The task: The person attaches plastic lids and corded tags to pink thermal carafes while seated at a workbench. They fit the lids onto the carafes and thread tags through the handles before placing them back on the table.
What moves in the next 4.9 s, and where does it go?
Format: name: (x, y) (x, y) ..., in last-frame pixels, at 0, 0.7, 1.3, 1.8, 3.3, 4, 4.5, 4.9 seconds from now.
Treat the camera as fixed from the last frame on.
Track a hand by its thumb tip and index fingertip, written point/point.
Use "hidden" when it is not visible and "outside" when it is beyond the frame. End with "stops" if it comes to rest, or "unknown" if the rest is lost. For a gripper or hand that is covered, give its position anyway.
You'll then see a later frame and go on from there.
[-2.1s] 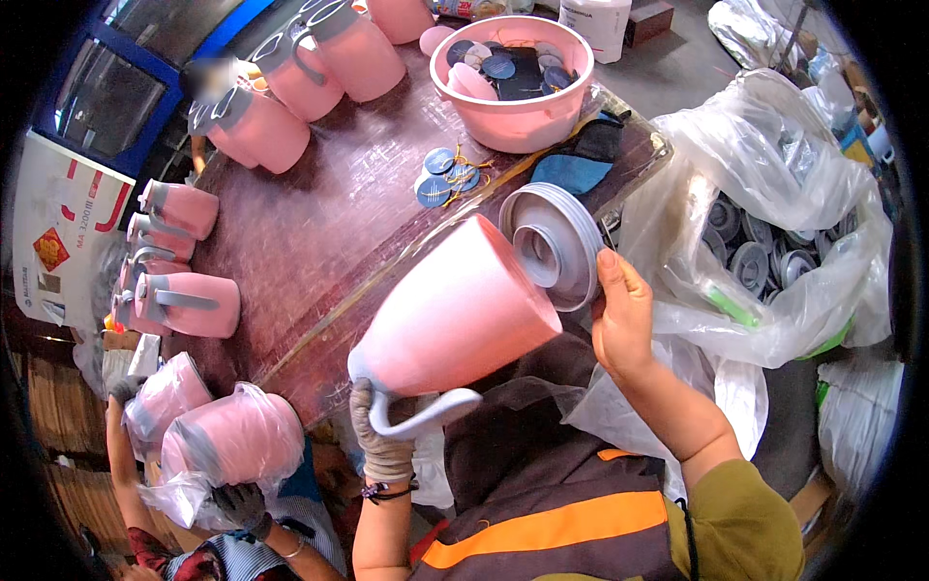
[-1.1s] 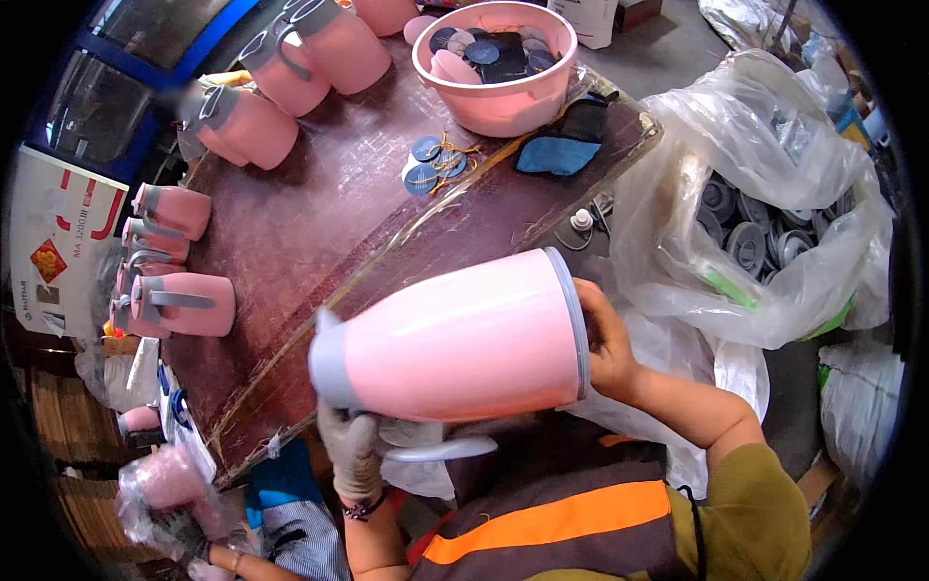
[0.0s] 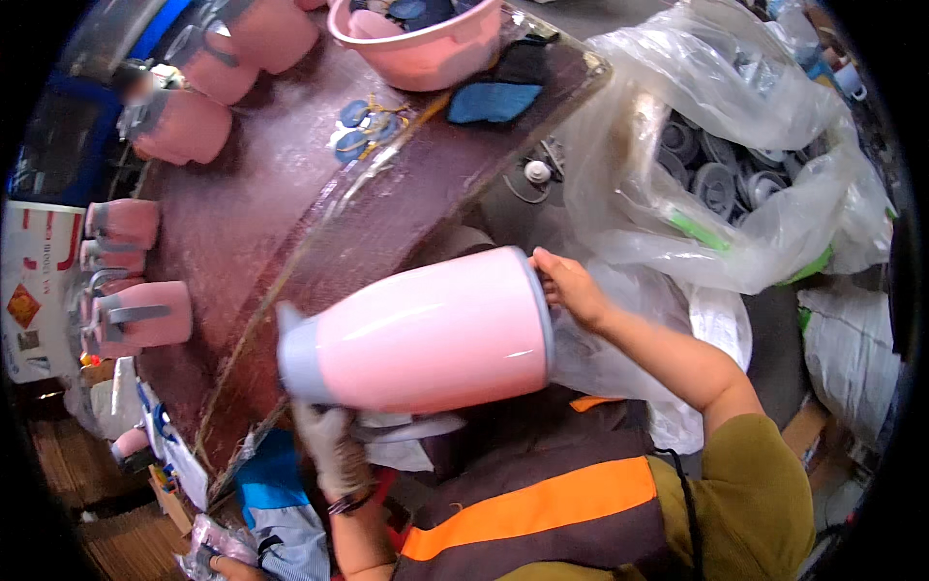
pink thermal carafe with grey handle: (418, 337) (458, 340) (462, 331) (469, 329) (441, 414) (437, 389) (408, 406) (416, 431)
pink carafe lid with grey lever: hidden hidden hidden hidden (490, 448) (507, 345) (453, 365) (460, 427)
left hand: (344, 394)/(324, 362) (381, 373)/(372, 323) (376, 365)/(367, 316) (405, 347)/(392, 318) (428, 330)/(417, 307) (411, 385)/(403, 369) (374, 412)/(389, 402) (395, 402)/(403, 409)
right hand: (539, 249)/(514, 275) (640, 317)/(646, 297) (676, 305)/(685, 293) (633, 326)/(640, 316) (511, 481)/(467, 473) (502, 401)/(445, 319) (513, 432)/(433, 365) (491, 507)/(432, 471)

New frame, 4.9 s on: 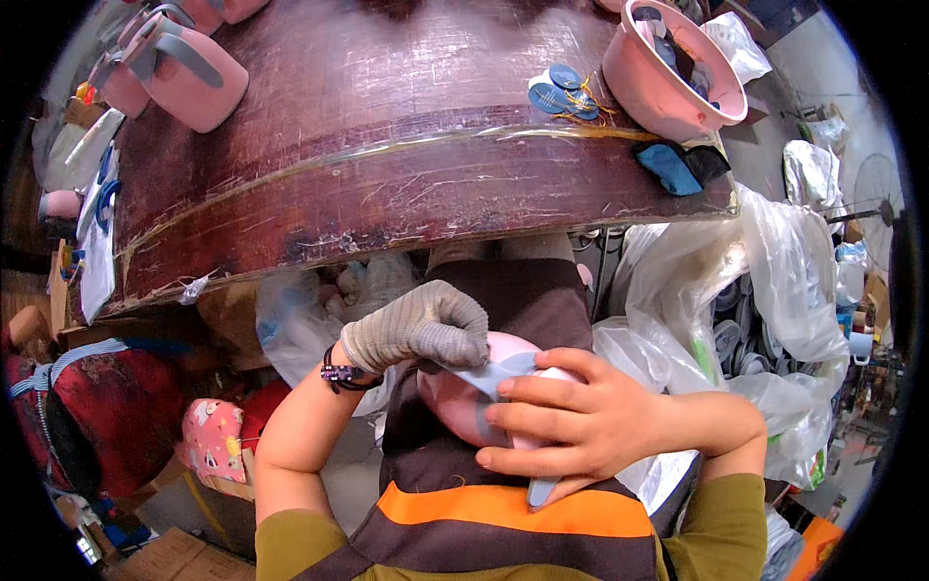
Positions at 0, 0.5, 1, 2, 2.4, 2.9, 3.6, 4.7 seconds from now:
pink thermal carafe with grey handle: (476, 395) (491, 323) (476, 311) (485, 317) (486, 317) (486, 317) (486, 317) (150, 148)
pink carafe lid with grey lever: (546, 414) (519, 254) (455, 218) (472, 210) (472, 210) (472, 210) (472, 210) (106, 120)
round blue tag with gold cord: hidden hidden (552, 135) (451, 303) (432, 318) (443, 316) (506, 271) hidden
left hand: (482, 356)/(470, 365) (563, 399)/(568, 408) (453, 300)/(481, 295) (446, 309)/(441, 286) (437, 317)/(432, 300) (433, 317)/(432, 294) (412, 312)/(424, 302) (189, 174)/(179, 176)
right hand: (538, 504)/(496, 448) (558, 160)/(540, 131) (561, 138)/(563, 134) (576, 339)/(535, 292) (575, 398)/(558, 393) (542, 400)/(505, 387) (520, 285)/(506, 262) (569, 337)/(557, 334)

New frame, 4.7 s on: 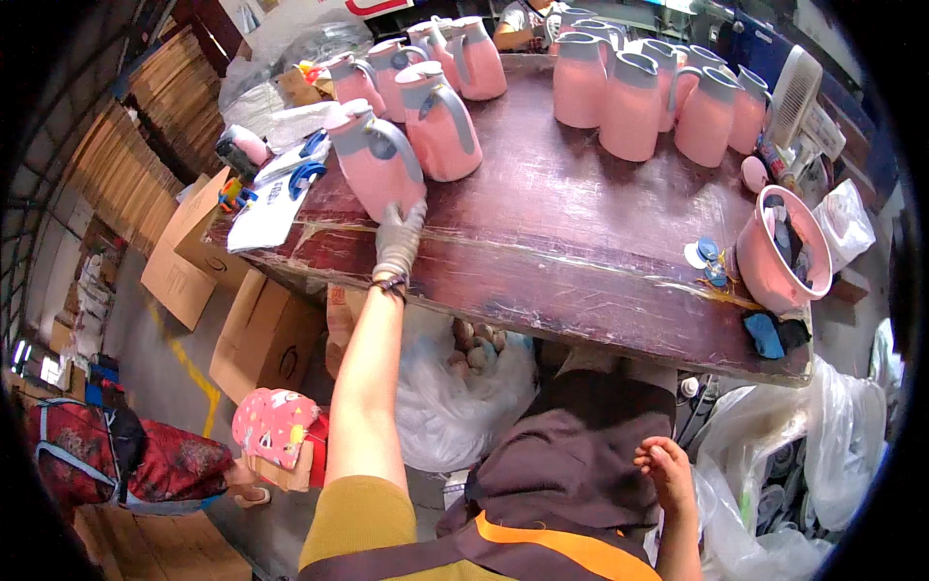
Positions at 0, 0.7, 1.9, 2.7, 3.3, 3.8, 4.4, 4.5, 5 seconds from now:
pink thermal carafe with grey handle: (377, 163) (342, 144) stops
pink carafe lid with grey lever: (348, 115) (314, 106) stops
pink thermal carafe with grey handle: (630, 109) (630, 109) (630, 109) (624, 118) (588, 371) (613, 429) (608, 465) (606, 467) (623, 464)
round grey plastic base cap: hidden hidden hidden hidden hidden hidden hidden (756, 508) (786, 479)
left hand: (421, 206)/(404, 201) (554, 324)/(543, 283) (510, 273)/(504, 265) (510, 284)/(504, 275) (536, 355)/(534, 359) (583, 424)/(571, 426) (588, 466)/(574, 468) (583, 471)/(568, 473) (583, 482)/(574, 480)
right hand: (653, 448)/(645, 444) (651, 474)/(645, 464) (660, 398)/(659, 384) (637, 121)/(639, 113) (751, 427)/(753, 423) (759, 497)/(761, 500) (753, 495)/(776, 500) (750, 500)/(766, 509) (796, 503)/(801, 492)

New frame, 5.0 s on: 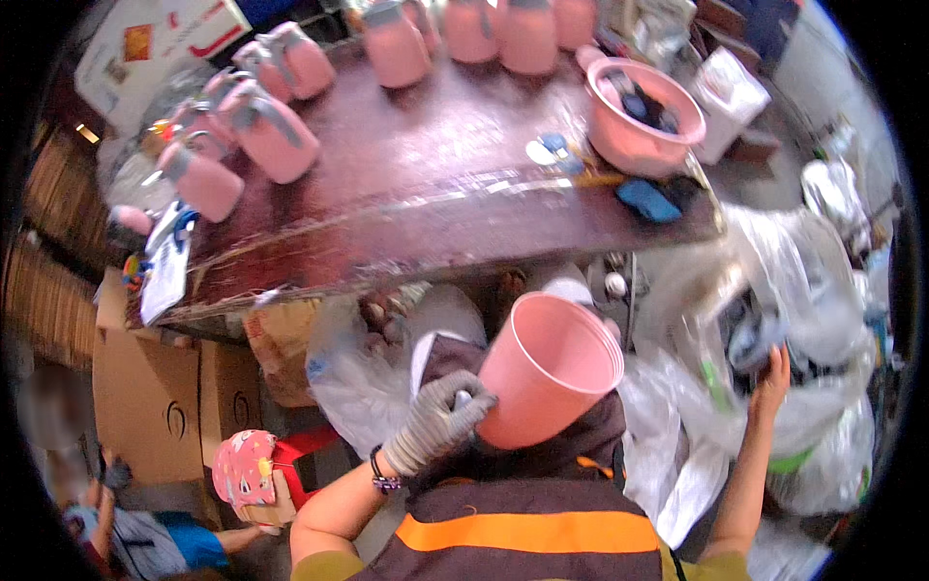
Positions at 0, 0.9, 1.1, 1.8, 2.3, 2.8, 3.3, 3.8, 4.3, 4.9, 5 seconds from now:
pink thermal carafe with grey handle: (543, 373) (532, 353) (525, 358) (533, 363) (483, 336) (529, 328) (512, 340) (515, 350) (500, 356) (494, 375) (492, 361)
round grey plastic base cap: (753, 340) (568, 318) (568, 329) (575, 321) hidden hidden hidden hidden hidden hidden hidden
pink carafe lid with grey lever: hidden hidden hidden hidden hidden hidden hidden (635, 299) (551, 301) (559, 326) (570, 309)
left hand: (496, 402)/(489, 403) (505, 423)/(504, 405) (506, 427)/(505, 412) (501, 442)/(513, 403) (446, 324)/(421, 283) (510, 310)/(485, 254) (477, 292)/(478, 266) (513, 344)/(497, 275) (501, 378)/(504, 326) (524, 366)/(523, 353) (548, 418)/(548, 386)
right hand: (776, 359)/(778, 348) (579, 375)/(577, 347) (569, 369)/(571, 340) (589, 347)/(584, 334) (634, 433)/(632, 435) (628, 459)/(638, 449) (634, 492)/(638, 484) (627, 328)/(652, 284) (546, 331)/(539, 276) (552, 362)/(544, 317) (557, 341)/(561, 294)

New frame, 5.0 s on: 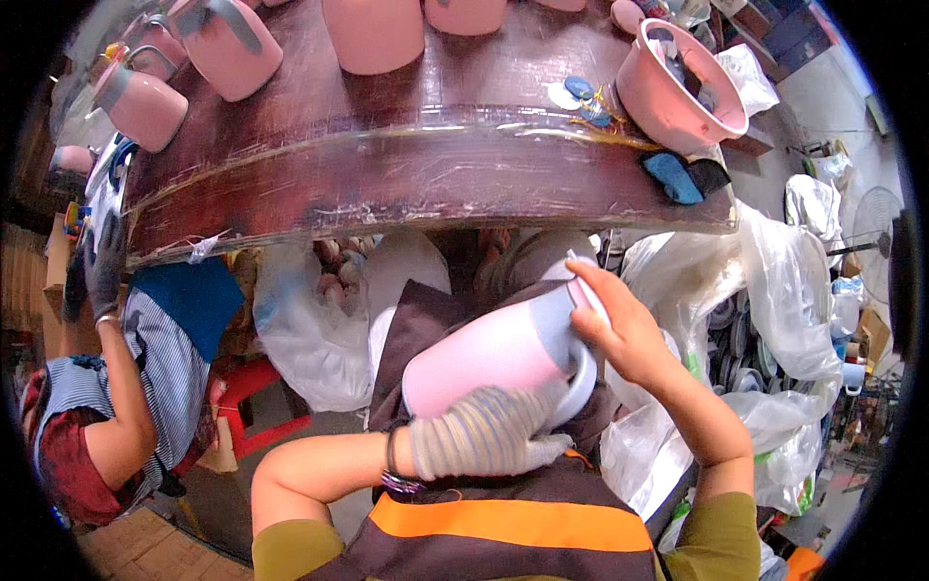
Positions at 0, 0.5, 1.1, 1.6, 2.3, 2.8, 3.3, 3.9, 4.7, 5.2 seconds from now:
pink thermal carafe with grey handle: (493, 356) (489, 350) (475, 386) (485, 348) (484, 345) (440, 389) (485, 339) (460, 392) (490, 306) (488, 294)
pink carafe lid with grey lever: (588, 295) (578, 288) (565, 373) (582, 311) (573, 298) (491, 415) (573, 295) (533, 394) (526, 233) (502, 208)
left hand: (554, 423)/(552, 382) (523, 411)/(523, 372) (495, 341)/(509, 320) (552, 404)/(547, 376) (556, 386)/(548, 359) (489, 293)/(491, 272) (534, 376)/(523, 335) (490, 305)/(492, 292) (535, 347)/(544, 335) (473, 281)/(508, 294)
right hand: (572, 334)/(575, 272) (576, 344)/(593, 270) (563, 490)/(520, 427) (561, 328)/(552, 284) (559, 291)/(547, 267) (508, 442)/(478, 406) (570, 310)/(555, 267) (565, 473)/(513, 408) (572, 166)/(560, 143) (607, 71)/(612, 73)

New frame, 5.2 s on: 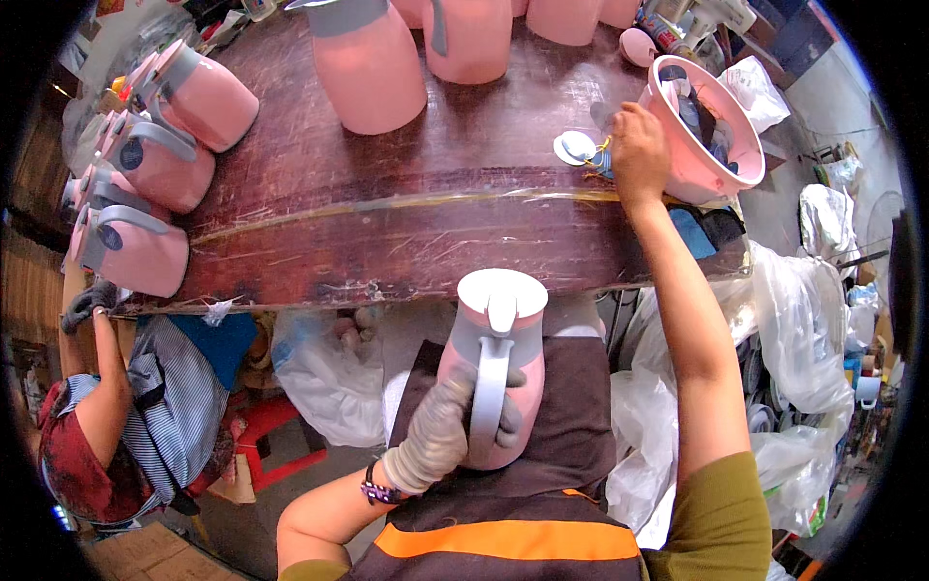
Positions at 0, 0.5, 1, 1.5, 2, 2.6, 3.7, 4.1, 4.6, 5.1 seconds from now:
pink thermal carafe with grey handle: (491, 375) (492, 377) (491, 394) (491, 394) (491, 394) (485, 405) hidden hidden hidden hidden
round blue tag with gold cord: (607, 154) (518, 392) (489, 400) (521, 372) (483, 395) (574, 295) hidden hidden hidden hidden
pink thermal carafe with grey handle: (366, 62) (366, 62) (366, 62) (366, 62) (366, 62) (366, 62) (398, 48) (360, 67) (357, 108) (458, 263)
left hand: (474, 370)/(509, 374) (482, 393)/(484, 381) (474, 414)/(469, 400) (457, 400)/(447, 376) (496, 429)/(485, 407) (483, 418)/(492, 409) (346, 69)/(327, 41) (327, 28)/(304, 24) (250, 109)/(244, 78) (294, 255)/(320, 219)
right hand: (614, 121)/(619, 121) (526, 380)/(524, 385) (520, 425)/(499, 385) (516, 389)/(523, 377) (497, 405)/(504, 388) (576, 316)/(571, 322) (626, 366)/(618, 367) (731, 375)/(730, 376) (708, 375)/(708, 371) (732, 393)/(728, 393)

